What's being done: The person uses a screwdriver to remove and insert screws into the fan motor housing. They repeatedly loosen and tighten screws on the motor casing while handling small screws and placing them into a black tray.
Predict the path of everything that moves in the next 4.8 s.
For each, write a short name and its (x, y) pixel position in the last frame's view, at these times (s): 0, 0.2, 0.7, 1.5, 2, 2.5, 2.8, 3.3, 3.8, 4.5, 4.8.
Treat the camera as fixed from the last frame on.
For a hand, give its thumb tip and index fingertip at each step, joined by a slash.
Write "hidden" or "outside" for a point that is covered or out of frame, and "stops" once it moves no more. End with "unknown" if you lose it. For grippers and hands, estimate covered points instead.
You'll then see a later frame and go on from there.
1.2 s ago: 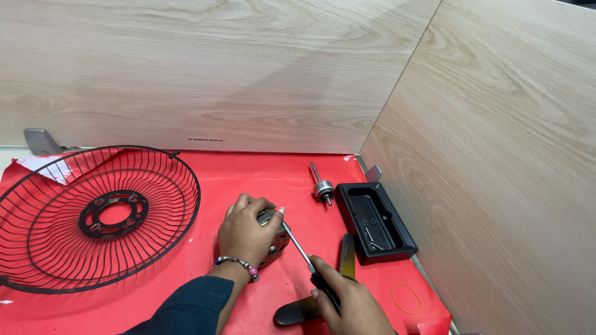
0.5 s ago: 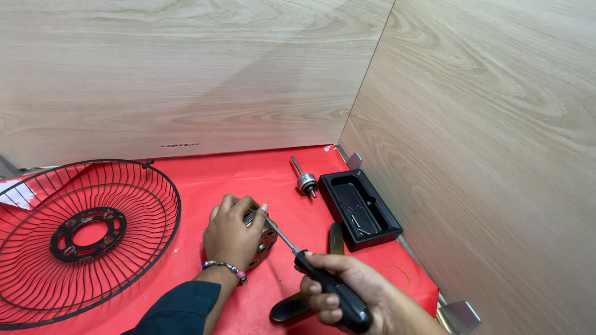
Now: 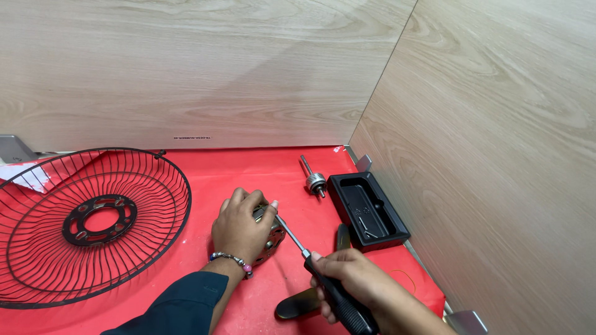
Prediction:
black-handled screwdriver: (314, 264) (311, 267) (324, 257) (318, 265) (319, 263) (318, 263) (315, 268) (319, 264) (321, 263) (314, 268) (312, 268)
right hand: (315, 255)/(318, 282) (319, 257)/(310, 282) (315, 266)/(336, 270) (311, 273)/(325, 262) (324, 250)/(310, 274) (302, 263)/(316, 260) (311, 257)/(311, 273) (324, 245)/(307, 277) (311, 262)/(324, 276) (316, 253)/(313, 275) (317, 251)/(311, 274)

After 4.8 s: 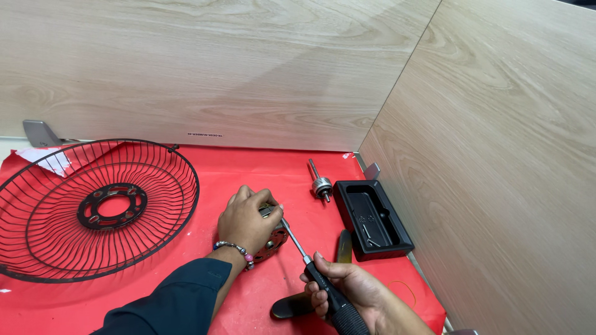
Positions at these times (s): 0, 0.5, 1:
black-handled screwdriver: (313, 270) (322, 278) (314, 259)
right hand: (319, 253)/(311, 276) (326, 264)/(321, 289) (308, 268)/(324, 236)

